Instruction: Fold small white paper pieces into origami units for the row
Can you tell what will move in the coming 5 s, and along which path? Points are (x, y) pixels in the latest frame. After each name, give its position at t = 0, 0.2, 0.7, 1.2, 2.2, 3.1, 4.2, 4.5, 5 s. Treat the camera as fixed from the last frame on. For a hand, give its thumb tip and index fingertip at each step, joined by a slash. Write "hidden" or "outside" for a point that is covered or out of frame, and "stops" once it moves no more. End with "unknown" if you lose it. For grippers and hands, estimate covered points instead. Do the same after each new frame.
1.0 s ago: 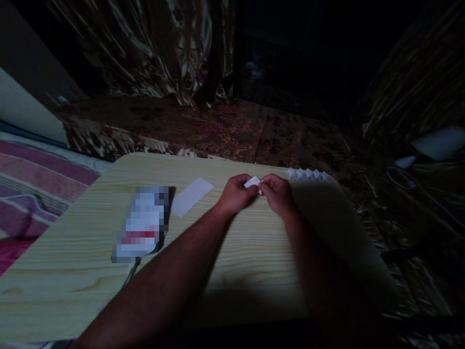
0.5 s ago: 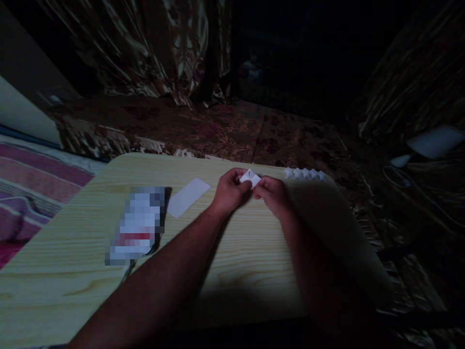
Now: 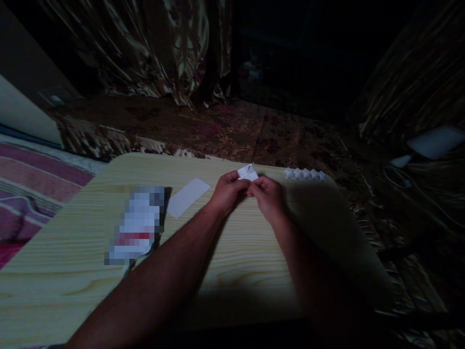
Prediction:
folded white paper origami unit: (248, 174) (248, 174) (247, 174) (246, 174) (249, 175) (245, 179) (246, 181) (244, 181) (247, 191)

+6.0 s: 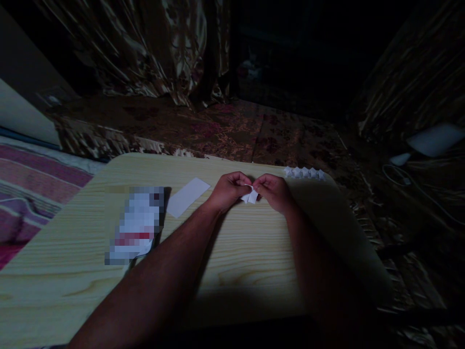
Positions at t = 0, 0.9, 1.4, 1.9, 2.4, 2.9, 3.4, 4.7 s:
folded white paper origami unit: (251, 195) (251, 188) (246, 178) (247, 180) (246, 180) (246, 178) (247, 174) (243, 174)
left hand: (253, 190)/(250, 185) (258, 193)/(253, 179) (253, 184)/(247, 173) (253, 185)/(247, 175) (253, 186)/(246, 175) (251, 185)/(246, 172) (251, 184)/(248, 176) (249, 181)/(245, 180)

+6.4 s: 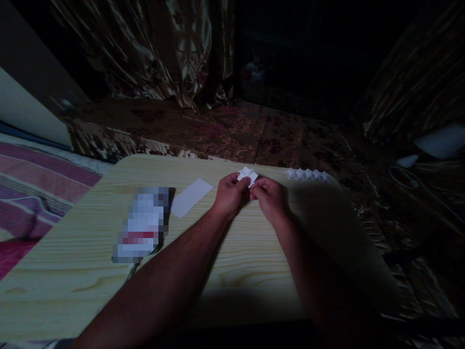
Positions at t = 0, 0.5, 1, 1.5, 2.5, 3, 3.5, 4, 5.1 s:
right hand: (252, 188)/(254, 187) (252, 185)/(253, 186) (253, 185)/(255, 188) (254, 183)/(256, 183) (256, 184)/(258, 189) (259, 180)/(259, 185) (259, 184)/(260, 188) (259, 185)/(260, 180) (259, 184)/(256, 184)

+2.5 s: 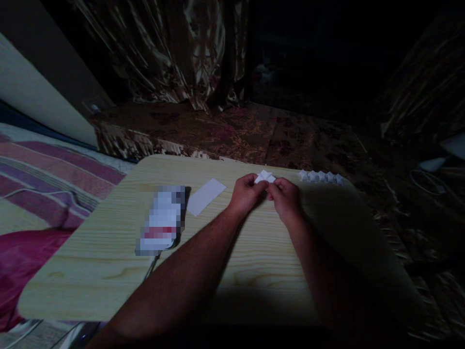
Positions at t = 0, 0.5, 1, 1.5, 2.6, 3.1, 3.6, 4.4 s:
right hand: (269, 184)/(271, 190) (272, 181)/(271, 185) (272, 185)/(272, 189) (272, 185)/(273, 181) (272, 185)/(269, 185) stops

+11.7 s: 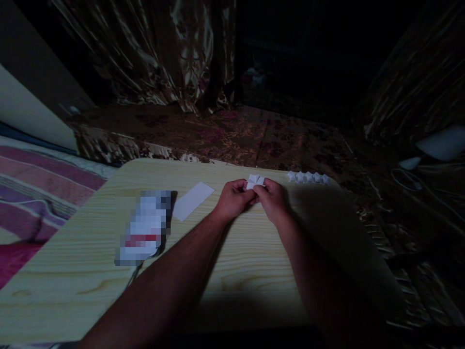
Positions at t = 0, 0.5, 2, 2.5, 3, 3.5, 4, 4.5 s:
folded white paper origami unit: (255, 182) (254, 181) (244, 177) (248, 180) (251, 181) (253, 183) (254, 192) (256, 189)
left hand: (258, 192)/(252, 195) (257, 189)/(255, 192) (248, 179)/(246, 182) (250, 182)/(245, 177) (253, 187)/(247, 176) (241, 174)/(249, 179) (253, 187)/(251, 178) (254, 186)/(250, 178)

